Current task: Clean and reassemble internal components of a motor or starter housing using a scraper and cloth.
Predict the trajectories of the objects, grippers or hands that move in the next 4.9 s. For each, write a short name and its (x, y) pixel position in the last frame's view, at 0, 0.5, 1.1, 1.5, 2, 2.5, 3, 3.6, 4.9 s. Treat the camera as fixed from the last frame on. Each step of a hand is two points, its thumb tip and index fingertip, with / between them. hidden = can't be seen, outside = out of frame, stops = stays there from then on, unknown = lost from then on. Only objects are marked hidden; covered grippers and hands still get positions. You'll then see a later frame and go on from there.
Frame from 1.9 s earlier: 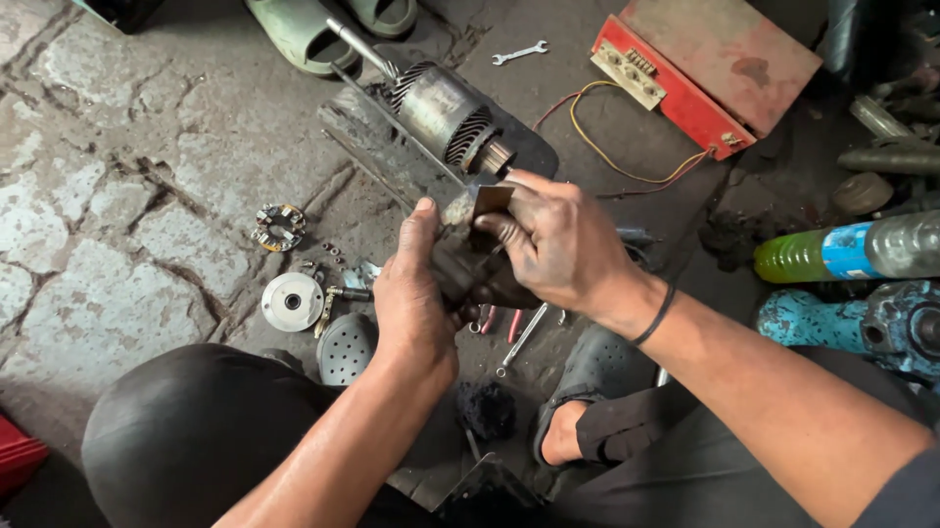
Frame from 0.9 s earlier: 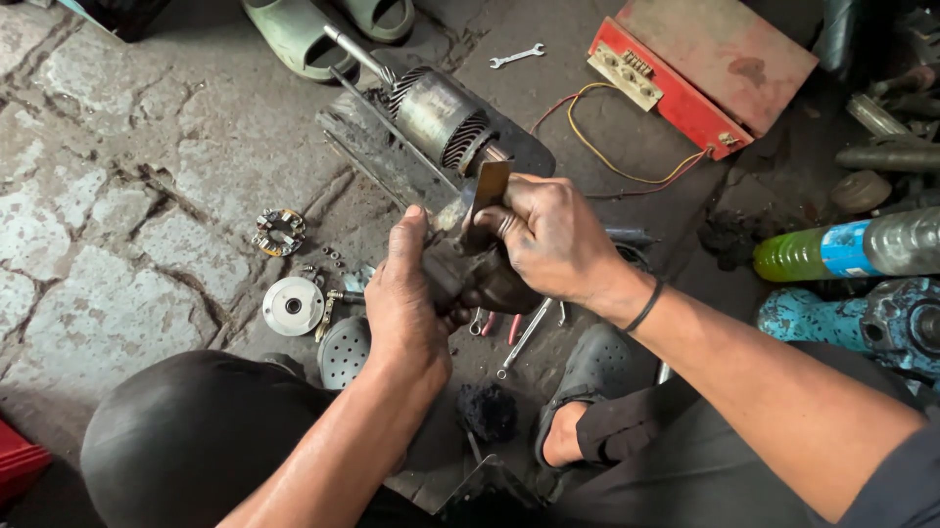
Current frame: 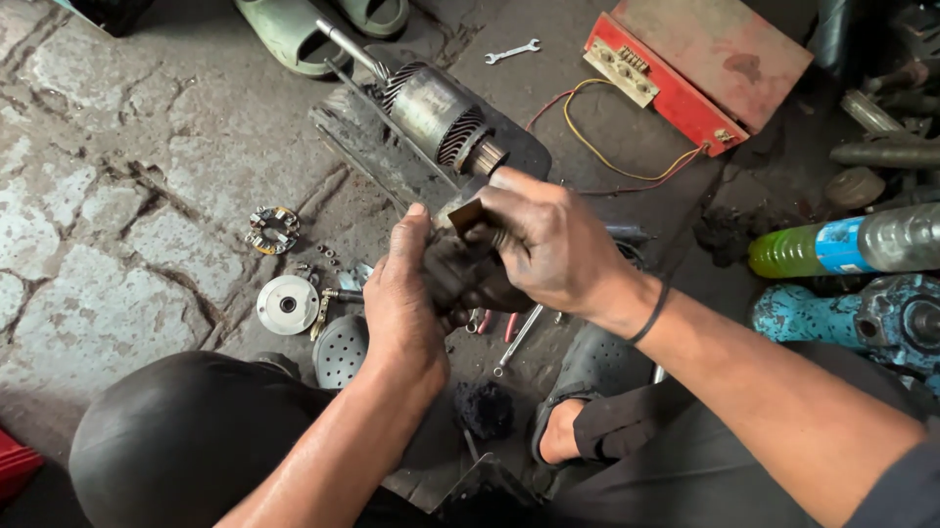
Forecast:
flat yellow-tipped scraper blade: (470, 223) (491, 197) (489, 195) (491, 190) (478, 203) (482, 203) (484, 199) (480, 204) (485, 193)
left hand: (414, 212)/(443, 232) (419, 214)/(450, 237) (416, 214)/(447, 235) (412, 212)/(444, 236) (414, 214)/(444, 234) (414, 215)/(445, 237) (417, 217)/(448, 238) (416, 215)/(447, 237) (422, 215)/(457, 249)
right hand: (498, 229)/(473, 216) (494, 204)/(501, 204) (489, 203)/(498, 203) (485, 201)/(502, 209) (484, 214)/(497, 216) (486, 207)/(490, 204) (483, 205)/(498, 207) (479, 205)/(501, 211) (488, 208)/(504, 210)

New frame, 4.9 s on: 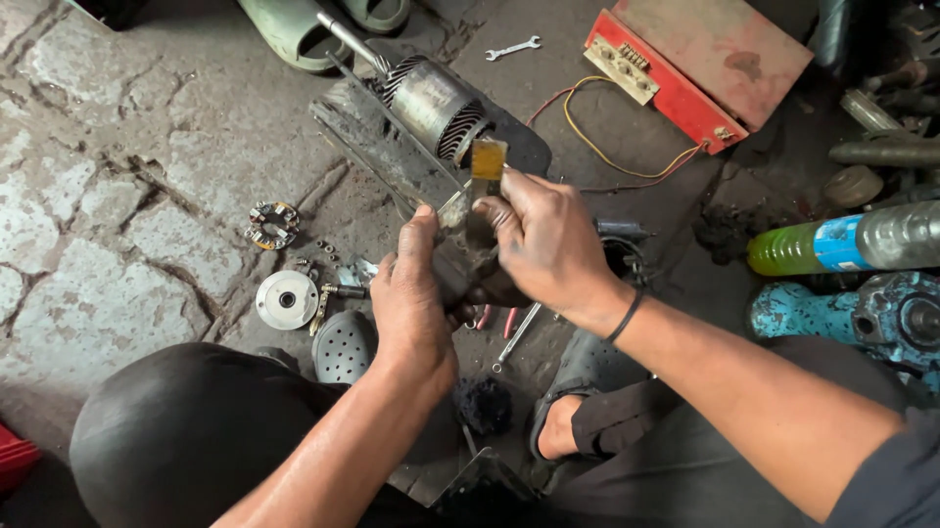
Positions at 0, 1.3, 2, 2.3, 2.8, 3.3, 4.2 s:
right hand: (488, 204)/(504, 206) (488, 206)/(508, 209) (487, 205)/(503, 205) (482, 206)/(500, 206) (487, 208)/(493, 205) (484, 204)/(496, 204) (488, 215)/(478, 203)

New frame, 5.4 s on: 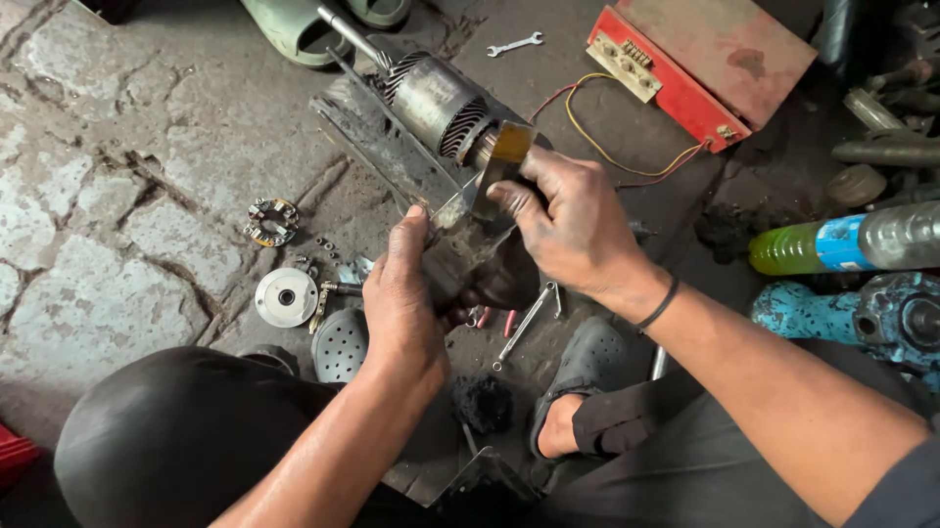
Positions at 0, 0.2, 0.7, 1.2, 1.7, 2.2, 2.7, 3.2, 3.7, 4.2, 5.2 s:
flat yellow-tipped scraper blade: (501, 172) (483, 198) (499, 183) (497, 213) (489, 216) (495, 213) (502, 196) (507, 190) (503, 189) (503, 216) (512, 221)
left hand: (413, 212)/(445, 239) (412, 213)/(440, 237) (419, 216)/(440, 233) (425, 222)/(415, 237) (430, 220)/(395, 239) (410, 209)/(415, 228) (418, 209)/(421, 224) (414, 209)/(409, 228) (413, 206)/(414, 224) (400, 204)/(421, 227) (394, 210)/(408, 228)
right hand: (494, 186)/(498, 171) (482, 202)/(497, 190) (497, 212)/(497, 196) (503, 227)/(501, 203) (494, 227)/(487, 208) (501, 221)/(489, 210) (507, 211)/(500, 199) (508, 208)/(503, 196) (504, 205)/(506, 196) (522, 218)/(497, 208) (535, 228)/(498, 215)

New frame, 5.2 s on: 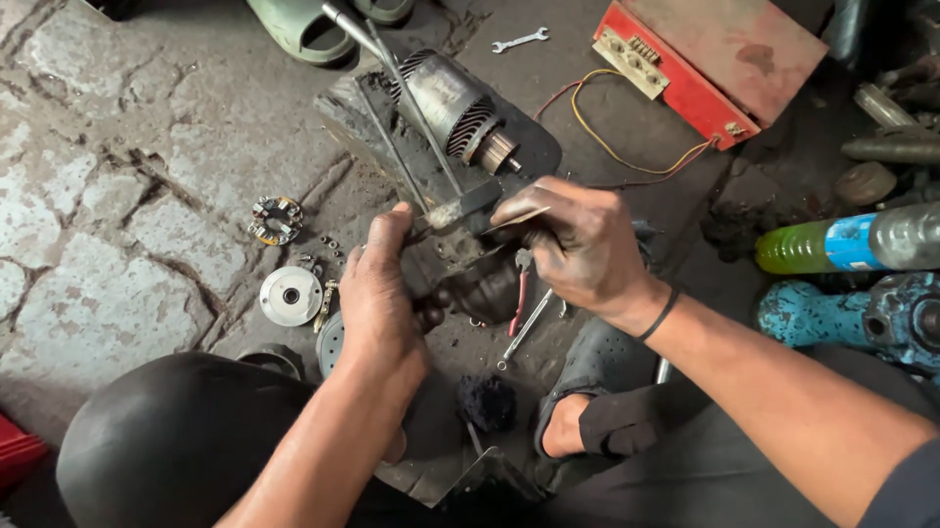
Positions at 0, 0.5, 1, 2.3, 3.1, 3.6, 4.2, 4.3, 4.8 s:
metal starter housing with two long bolts: (458, 254) (455, 260) (460, 258) (431, 125) (449, 174) (489, 220) (465, 221) (454, 215) (476, 228)
flat yellow-tipped scraper blade: (515, 221) (507, 199) (490, 221) (684, 57) (646, 76) (692, 60) (684, 66) (685, 64) (554, 168)
left hand: (397, 209)/(412, 227) (399, 214)/(389, 228) (402, 215)/(387, 228) (468, 207)/(418, 211) (492, 232)/(466, 203) (509, 274)/(451, 219) (470, 252)/(440, 244) (457, 241)/(461, 251) (451, 219)/(506, 264)
right hand: (539, 229)/(501, 215) (505, 228)/(505, 220) (494, 230)/(490, 223) (654, 69)/(653, 77) (615, 92)/(623, 108) (652, 77)/(665, 104) (654, 80)/(658, 90) (647, 85)/(654, 97) (544, 194)/(555, 183)

